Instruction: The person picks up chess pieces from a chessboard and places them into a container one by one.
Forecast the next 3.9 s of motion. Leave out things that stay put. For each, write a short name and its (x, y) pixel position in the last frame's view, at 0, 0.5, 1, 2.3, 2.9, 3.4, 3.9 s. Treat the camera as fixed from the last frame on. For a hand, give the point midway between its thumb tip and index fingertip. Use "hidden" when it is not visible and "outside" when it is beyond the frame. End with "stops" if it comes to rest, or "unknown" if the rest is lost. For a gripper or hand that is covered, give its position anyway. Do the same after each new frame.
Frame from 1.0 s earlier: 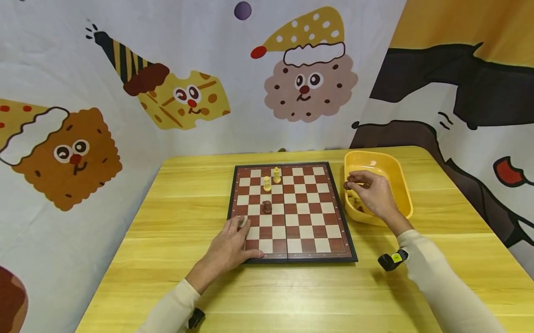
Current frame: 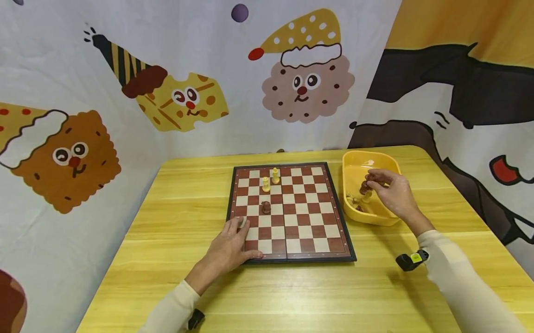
right hand: (370, 177) (373, 181) (372, 173) (268, 202) (263, 204) (261, 205) (265, 198)

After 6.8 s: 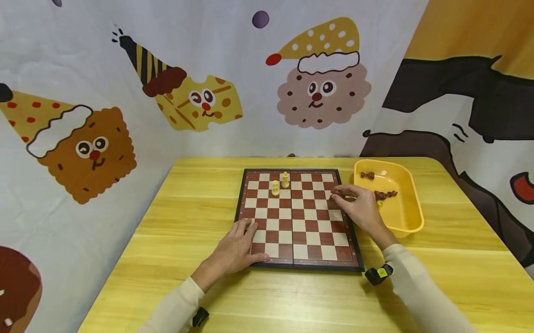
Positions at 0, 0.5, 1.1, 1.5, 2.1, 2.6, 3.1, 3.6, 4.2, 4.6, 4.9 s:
dark brown chess knight: (335, 196) (357, 194) (373, 198) (373, 199) (376, 200) (376, 200) (373, 201) (361, 193) stops
right hand: (335, 192) (361, 189) (378, 193) (377, 194) (381, 196) (385, 197) (384, 188) (389, 185) (376, 180) (345, 180) (317, 173)

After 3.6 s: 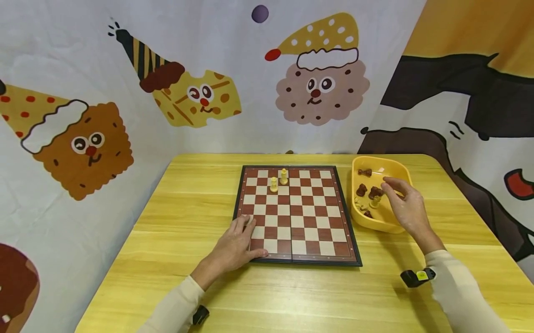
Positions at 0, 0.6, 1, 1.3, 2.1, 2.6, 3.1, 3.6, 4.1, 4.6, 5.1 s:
tall cream chess piece: (284, 176) (284, 176) (284, 176) (284, 176) (284, 176) (282, 177) (284, 176) (286, 168) (288, 169) (291, 171) (295, 170)
right hand: (387, 182) (374, 177) (344, 177) (316, 170) (283, 171) (281, 173) (283, 171) (284, 165) (288, 164) (291, 166) (295, 164)

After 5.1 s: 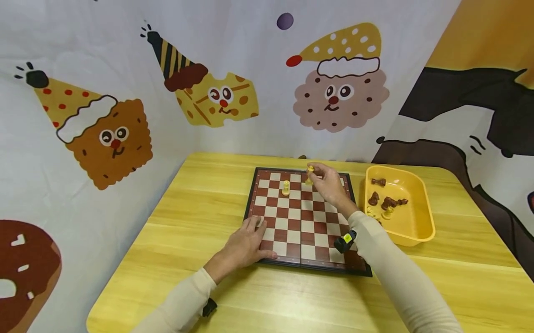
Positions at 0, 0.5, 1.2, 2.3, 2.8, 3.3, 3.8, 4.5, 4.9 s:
tall cream chess piece: (310, 175) (315, 175) (319, 182) (328, 190) (334, 188) (343, 185) (350, 185) (360, 184) (368, 184)
right hand: (310, 168) (315, 168) (318, 176) (326, 186) (332, 183) (342, 180) (350, 180) (362, 178) (369, 178)

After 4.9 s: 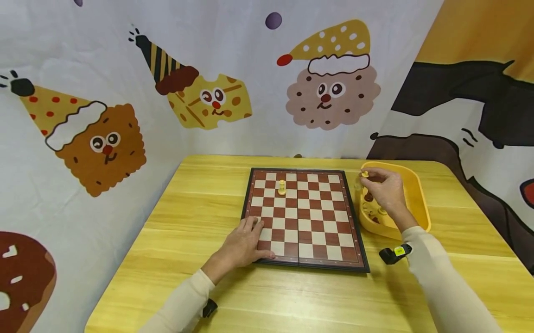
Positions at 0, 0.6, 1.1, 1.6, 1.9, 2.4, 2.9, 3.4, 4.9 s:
tall cream chess piece: (362, 180) (374, 184) (370, 207) stops
right hand: (363, 175) (377, 178) (382, 178) (361, 172) (326, 171) (296, 180) (288, 180) (281, 185) (284, 178)

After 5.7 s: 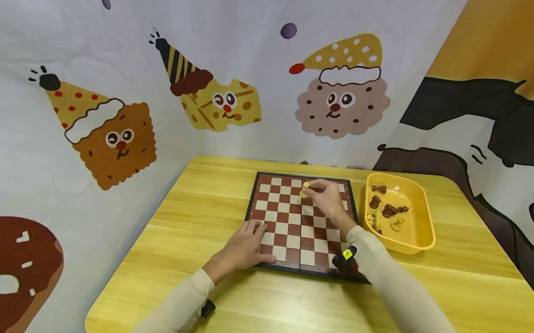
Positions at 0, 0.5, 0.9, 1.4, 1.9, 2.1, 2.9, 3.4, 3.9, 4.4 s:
cream chess rook: (305, 190) (313, 194) (317, 196) (322, 197) (338, 199) (341, 200) (342, 199) (350, 194) (365, 192) (371, 194)
right hand: (305, 187) (313, 192) (319, 194) (323, 195) (339, 197) (343, 198) (344, 196) (352, 192) (365, 188) (372, 191)

